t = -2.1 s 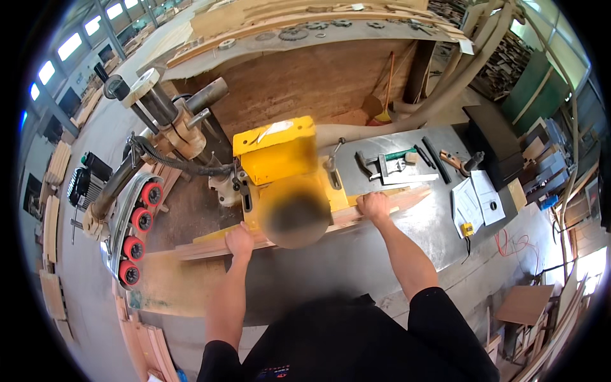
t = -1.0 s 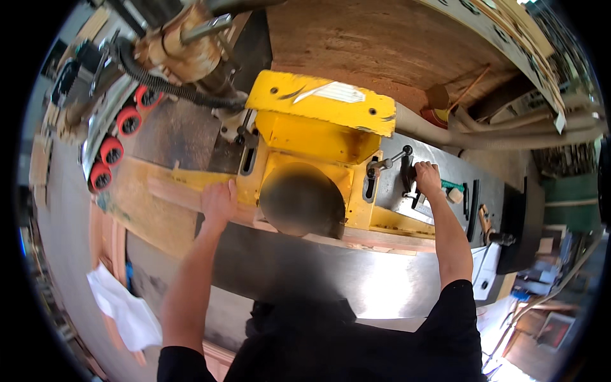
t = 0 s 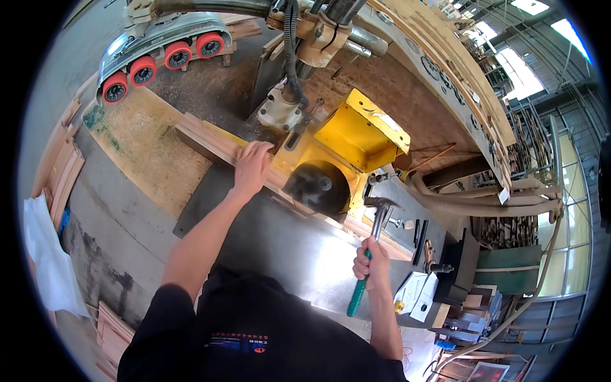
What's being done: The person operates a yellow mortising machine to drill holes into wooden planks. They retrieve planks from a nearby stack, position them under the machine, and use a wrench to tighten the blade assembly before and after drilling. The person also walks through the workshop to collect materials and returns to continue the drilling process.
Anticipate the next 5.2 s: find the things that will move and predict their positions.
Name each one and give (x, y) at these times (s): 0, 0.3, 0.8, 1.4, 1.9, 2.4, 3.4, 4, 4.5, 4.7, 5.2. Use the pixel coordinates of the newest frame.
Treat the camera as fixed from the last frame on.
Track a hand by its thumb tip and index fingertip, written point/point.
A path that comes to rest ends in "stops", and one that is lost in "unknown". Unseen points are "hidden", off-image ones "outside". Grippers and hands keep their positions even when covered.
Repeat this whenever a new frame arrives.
green-handled claw hammer: (368, 253) (388, 232) (379, 215) (340, 255) (317, 288) (347, 323) (368, 287) stops
dark brown notched board with cutouts: (277, 195) (277, 195) (277, 195) (277, 195) (276, 206) (273, 250) (255, 256) (343, 337) outside outside outside
left hand: (264, 155)/(265, 149) (226, 196)/(229, 193) (237, 208)/(244, 211) (238, 199)/(241, 210) (242, 177)/(222, 194) (218, 237)/(218, 237) (183, 255)/(187, 246) (286, 261)/(300, 247) outside outside (380, 370)/(374, 371)
right hand: (379, 236)/(371, 248) (393, 225)/(378, 231) (382, 201)/(372, 213) (334, 238)/(337, 250) (308, 279)/(313, 287) (349, 311)/(346, 317) (379, 284)/(373, 279) outside unknown

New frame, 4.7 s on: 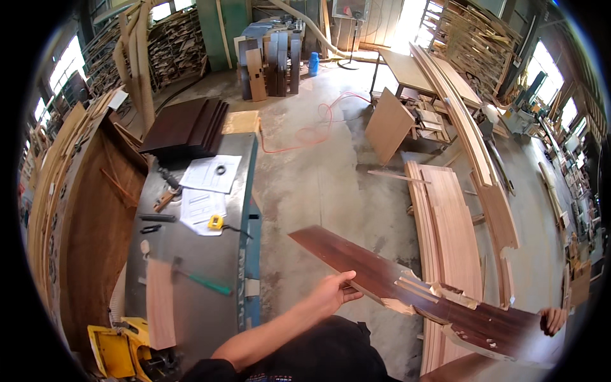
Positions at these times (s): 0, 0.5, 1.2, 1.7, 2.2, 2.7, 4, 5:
dark brown notched board with cutouts: (425, 296) (417, 177) (361, 73) (324, 38) (305, 53) (307, 54) (294, 36) (283, 55)
dark brown slotted board with white label: hidden hidden hidden hidden (286, 70) (286, 70) (282, 82) (271, 88)
left hand: (352, 271)/(357, 272) (298, 200)/(303, 205) (294, 93)/(296, 96) (265, 98)/(266, 100) (259, 78)/(261, 80) (266, 65)/(265, 67) (281, 62)/(279, 62) (271, 59)/(273, 62)
right hand: (559, 330)/(561, 322) (448, 158)/(454, 165) (371, 73)/(376, 72) (327, 37)/(330, 36) (314, 52)/(317, 52) (317, 52)/(321, 51) (304, 36)/(306, 34) (285, 49)/(286, 47)

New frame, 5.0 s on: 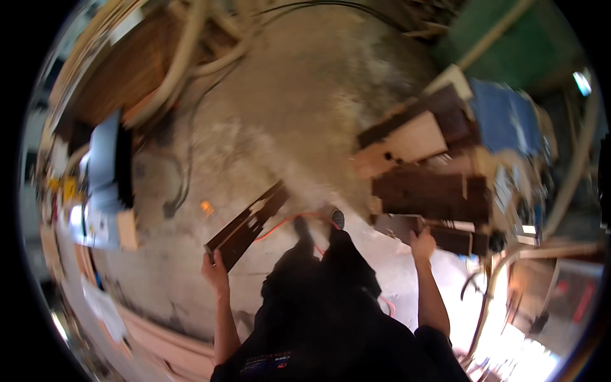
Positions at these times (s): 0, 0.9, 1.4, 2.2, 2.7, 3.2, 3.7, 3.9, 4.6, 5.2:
dark brown notched board with cutouts: (395, 226) (221, 269) (164, 307) (145, 307) (125, 298) (112, 291) (85, 295) (79, 299) (85, 322) (104, 343)
dark brown slotted board with white label: (248, 224) (265, 319) (281, 327) (236, 341) (162, 341) (123, 332) (112, 323) (109, 323) (110, 334) (119, 349)
left hand: (216, 250)/(215, 253) (252, 347)/(259, 349) (267, 355)/(273, 356) (211, 359)/(215, 361) (145, 353)/(149, 354) (115, 345)/(117, 345) (103, 334)/(104, 334) (99, 332)/(101, 332) (98, 338)/(99, 338) (108, 356)/(109, 356)
right hand: (411, 232)/(423, 231) (218, 261)/(219, 252) (156, 298)/(149, 288) (139, 303)/(139, 297) (123, 293)/(123, 290) (108, 288)/(109, 285) (82, 292)/(82, 289) (75, 294)/(75, 292) (79, 316)/(79, 316) (100, 340)/(100, 338)

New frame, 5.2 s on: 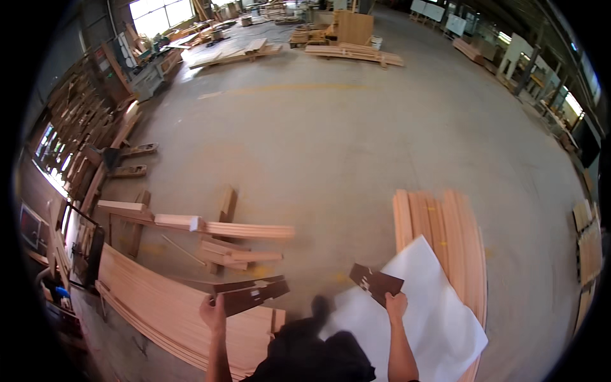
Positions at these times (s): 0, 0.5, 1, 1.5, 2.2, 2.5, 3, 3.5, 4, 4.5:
dark brown notched board with cutouts: (373, 283) (378, 210) (338, 120) (313, 72) (309, 60) (310, 61) (310, 43) (301, 15) (294, 13) (283, 15)
dark brown slotted board with white label: (252, 293) (258, 198) (247, 153) (246, 95) (260, 55) (265, 44) (274, 30) (278, 23) (272, 20) (262, 19)
left hand: (218, 297)/(215, 298) (236, 189)/(232, 196) (234, 136)/(230, 140) (239, 82)/(235, 84) (256, 45)/(253, 47) (262, 36)/(260, 36) (271, 23)/(269, 23) (274, 17)/(273, 16) (269, 12)/(268, 12) (260, 10)/(259, 10)
right hand: (388, 297)/(393, 302) (385, 207)/(390, 210) (351, 115)/(357, 117) (324, 71)/(327, 73) (309, 58)/(313, 60) (309, 60)/(312, 62) (310, 42)/(312, 44) (306, 13)/(307, 13) (303, 9)/(305, 11) (287, 13)/(289, 14)

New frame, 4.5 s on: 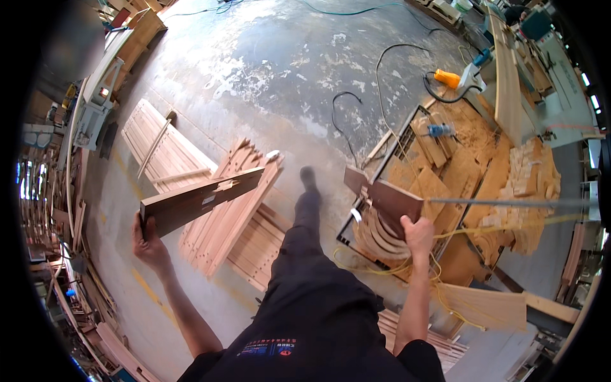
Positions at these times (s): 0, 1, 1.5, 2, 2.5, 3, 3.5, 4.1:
dark brown notched board with cutouts: (377, 196) (314, 5) outside outside outside outside outside hidden
dark brown slotted board with white label: (206, 197) (205, 37) (197, 3) outside outside outside outside hidden
left hand: (148, 221)/(138, 214) (190, 13)/(185, 13) outside outside outside outside outside outside
right hand: (403, 221)/(411, 225) outside outside outside outside outside outside outside/(148, 1)

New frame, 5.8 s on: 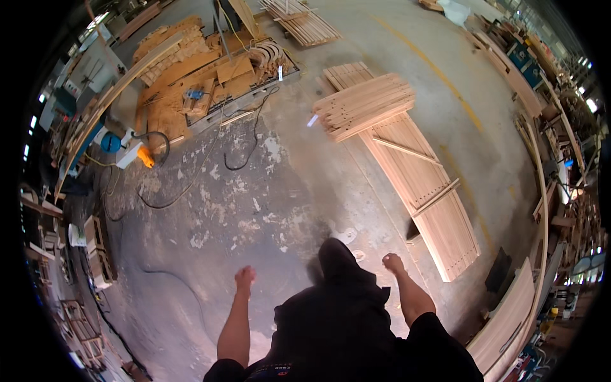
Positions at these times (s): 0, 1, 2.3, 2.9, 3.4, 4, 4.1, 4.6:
left hand: (249, 267)/(251, 267) (224, 84)/(224, 84) (327, 2)/(327, 3) (371, 2)/(370, 3) (407, 5)/(406, 6) (435, 2)/(435, 3) (434, 3)/(434, 4) (442, 2)/(443, 3)
right hand: (384, 259)/(384, 261) (311, 132)/(310, 135) (359, 29)/(356, 30) (402, 33)/(401, 34) (445, 31)/(445, 32) (455, 26)/(455, 27) (463, 26)/(463, 27) (469, 21)/(469, 21)

